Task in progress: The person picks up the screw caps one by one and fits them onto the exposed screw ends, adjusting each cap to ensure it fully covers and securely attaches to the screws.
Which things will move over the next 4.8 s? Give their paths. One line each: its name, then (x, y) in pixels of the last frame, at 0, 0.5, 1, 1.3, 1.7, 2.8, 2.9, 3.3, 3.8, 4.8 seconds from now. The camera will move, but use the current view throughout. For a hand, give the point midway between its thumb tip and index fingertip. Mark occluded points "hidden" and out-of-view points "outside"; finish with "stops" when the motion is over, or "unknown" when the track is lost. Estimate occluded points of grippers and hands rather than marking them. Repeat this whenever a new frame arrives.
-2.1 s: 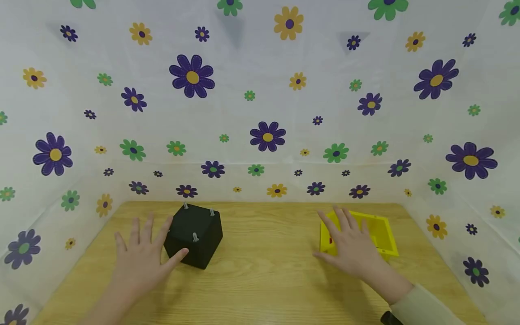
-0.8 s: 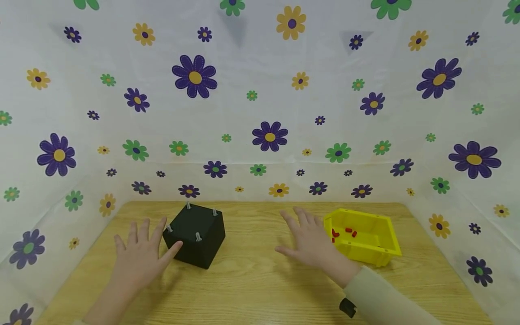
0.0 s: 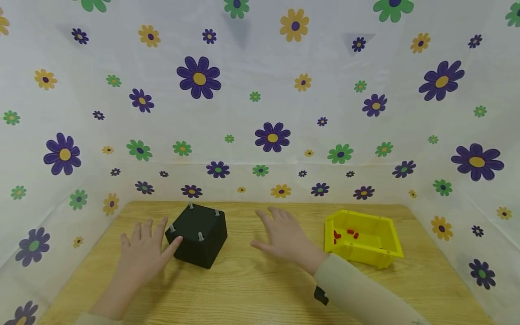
black box with four screws: (198, 235) (198, 235) (198, 235) (198, 235) (199, 235) (201, 239) (202, 239) (205, 242) (210, 245) (213, 247)
left hand: (172, 222) (173, 222) (173, 221) (175, 222) (174, 224) (178, 233) (179, 234) (182, 238) (187, 243) (192, 244)
right hand: (246, 222) (234, 217) (226, 216) (221, 215) (217, 219) (217, 219) (218, 219) (220, 220) (225, 223) (230, 224)

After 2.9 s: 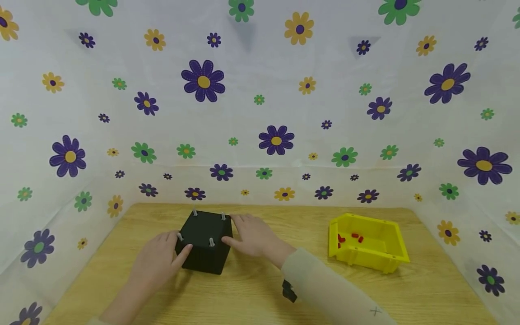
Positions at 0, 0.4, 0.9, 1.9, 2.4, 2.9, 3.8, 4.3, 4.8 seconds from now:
black box with four screws: (206, 242) (208, 244) (213, 248) stops
left hand: (183, 236) (186, 241) (190, 245) (196, 247) (195, 246) (194, 242) (198, 225) (208, 220) (221, 217)
right hand: (221, 222) (224, 223) (229, 225) (233, 226) (233, 227) (235, 228) (245, 223) (260, 219) (275, 214)

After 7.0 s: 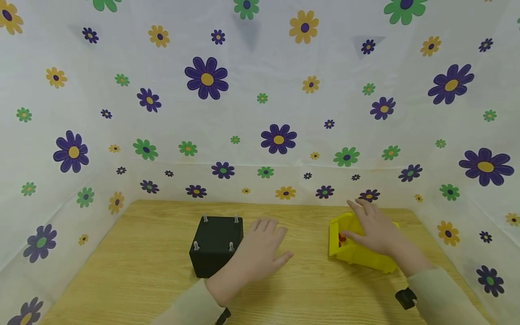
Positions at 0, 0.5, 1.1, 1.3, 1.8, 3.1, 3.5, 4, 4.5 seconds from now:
yellow plastic bin: (368, 242) (368, 242) (368, 242) (368, 242) (368, 242) (367, 242) (365, 243) (361, 242) (354, 242)
left hand: (280, 236) (291, 241) (302, 241) (305, 242) (315, 244) (326, 250) (327, 253) (324, 257) (319, 261)
right hand: (331, 212) (342, 215) (354, 221) (358, 223) (367, 230) (369, 232) (368, 231) (365, 232) (360, 231)

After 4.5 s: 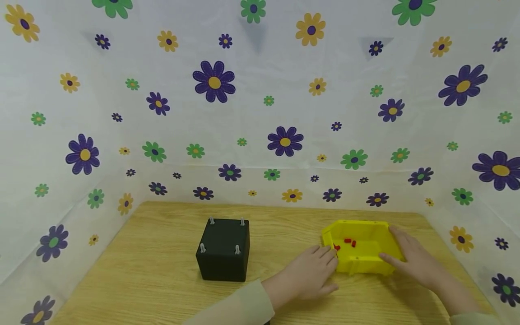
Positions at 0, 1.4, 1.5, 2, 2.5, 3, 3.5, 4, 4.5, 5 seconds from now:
yellow plastic bin: (362, 246) (343, 248) (340, 248) (331, 252) (325, 255) (322, 256) stops
left hand: (326, 265) (318, 284) (317, 286) (321, 293) (321, 297) (321, 297) (315, 273) (302, 250) (298, 248) (295, 248)
right hand: (369, 235) (349, 233) (347, 233) (339, 230) (333, 229) (328, 227) (332, 226) (334, 233) (334, 233) (329, 232)

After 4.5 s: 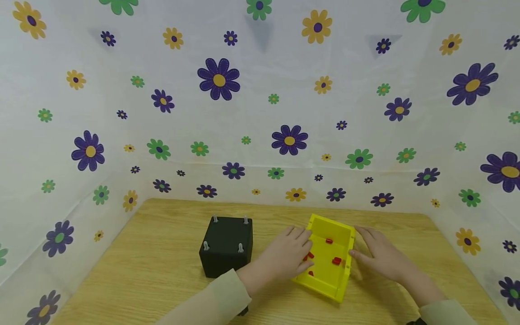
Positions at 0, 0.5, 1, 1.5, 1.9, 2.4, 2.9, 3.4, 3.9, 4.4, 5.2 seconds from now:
yellow plastic bin: (325, 257) (322, 257) (320, 258) (318, 259) (315, 259) stops
left hand: (301, 247) (298, 248) (293, 247) (290, 252) (288, 254) (285, 255) (273, 240) (253, 222) (231, 211) (215, 208) (209, 214)
right hand: (337, 233) (333, 232) (328, 230) (323, 229) (322, 228) unknown

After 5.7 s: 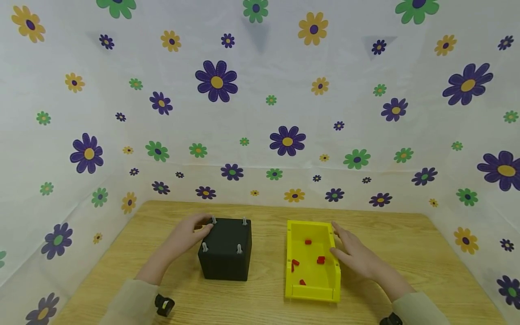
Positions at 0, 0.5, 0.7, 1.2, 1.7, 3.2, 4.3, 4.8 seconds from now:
right hand: (318, 230) (318, 230) (319, 229) (318, 229) (319, 229) (299, 236) (293, 243) (289, 243)

